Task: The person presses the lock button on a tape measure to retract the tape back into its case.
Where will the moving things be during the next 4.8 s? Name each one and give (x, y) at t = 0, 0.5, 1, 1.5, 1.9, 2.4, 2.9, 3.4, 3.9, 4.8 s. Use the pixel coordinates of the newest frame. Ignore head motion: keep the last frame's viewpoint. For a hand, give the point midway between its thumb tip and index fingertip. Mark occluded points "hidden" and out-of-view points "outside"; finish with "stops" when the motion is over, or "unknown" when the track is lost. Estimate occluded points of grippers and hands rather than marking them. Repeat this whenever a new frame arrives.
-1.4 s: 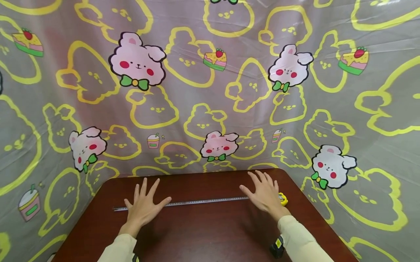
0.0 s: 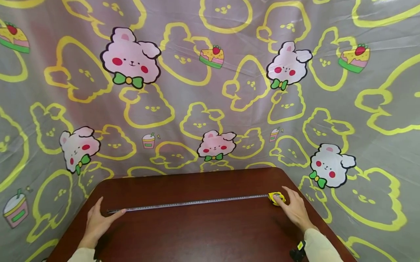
yellow tape measure: (277, 197) (277, 197) (275, 197) (276, 197) (280, 199) (285, 198) (292, 195) (294, 189) (294, 184) (293, 184)
left hand: (110, 203) (110, 210) (114, 211) (112, 210) (111, 212) (110, 210) (104, 204) (101, 200) (96, 198) (95, 198)
right hand: (279, 193) (278, 198) (274, 198) (275, 198) (277, 200) (283, 198) (287, 195) (288, 187) (288, 182) (287, 182)

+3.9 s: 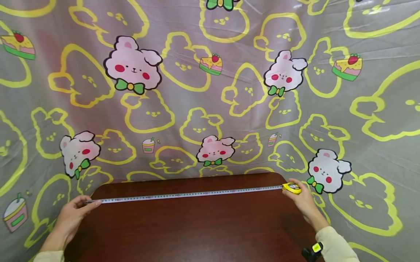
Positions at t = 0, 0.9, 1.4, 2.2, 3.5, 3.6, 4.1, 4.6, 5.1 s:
yellow tape measure: (292, 188) (291, 188) (288, 188) (283, 189) (277, 190) (276, 190) (273, 191) (270, 192) (266, 192)
left hand: (95, 202) (94, 201) (97, 204) (102, 203) (110, 202) (111, 202) (113, 204) (113, 204) (116, 203)
right hand: (286, 186) (285, 187) (282, 186) (277, 187) (270, 189) (270, 189) (266, 191) (263, 191) (260, 192)

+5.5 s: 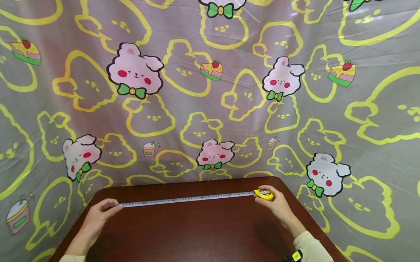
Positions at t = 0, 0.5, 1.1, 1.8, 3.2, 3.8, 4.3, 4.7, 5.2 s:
yellow tape measure: (264, 194) (261, 195) (259, 196) (253, 199) (250, 201) (246, 201) (241, 202) (240, 203) (237, 204)
left hand: (120, 205) (122, 204) (125, 205) (129, 206) (136, 208) (138, 208) (141, 208) (142, 208) (145, 209)
right hand: (258, 194) (255, 194) (252, 196) (246, 199) (243, 201) (239, 201) (234, 203) (233, 203) (230, 205)

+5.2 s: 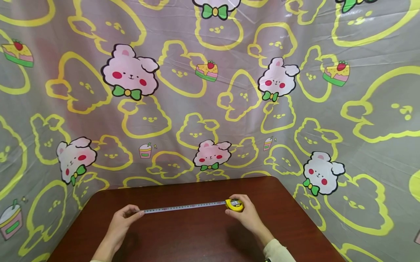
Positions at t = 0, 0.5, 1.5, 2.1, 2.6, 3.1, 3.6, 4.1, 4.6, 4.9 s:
yellow tape measure: (234, 205) (232, 206) (229, 208) (228, 209) (226, 210) (223, 211) (222, 212) (220, 214) (217, 216) (216, 216)
left hand: (141, 212) (145, 213) (151, 213) (154, 214) (157, 215) (161, 215) (166, 215) (173, 216) (177, 217) (180, 218)
right hand: (227, 205) (225, 207) (222, 209) (220, 210) (219, 211) (216, 212) (215, 213) (214, 215) (210, 217) (209, 217)

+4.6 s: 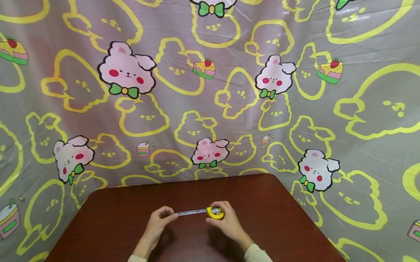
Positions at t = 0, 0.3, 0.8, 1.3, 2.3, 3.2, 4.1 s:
yellow tape measure: (215, 213) (214, 213) (210, 215) (205, 218) (204, 219) (209, 217) (205, 224)
left hand: (175, 215) (178, 215) (185, 216) (191, 218) (195, 215) (186, 213) (182, 217)
right hand: (209, 214) (207, 214) (202, 216) (197, 219) (195, 220) (203, 218) (200, 226)

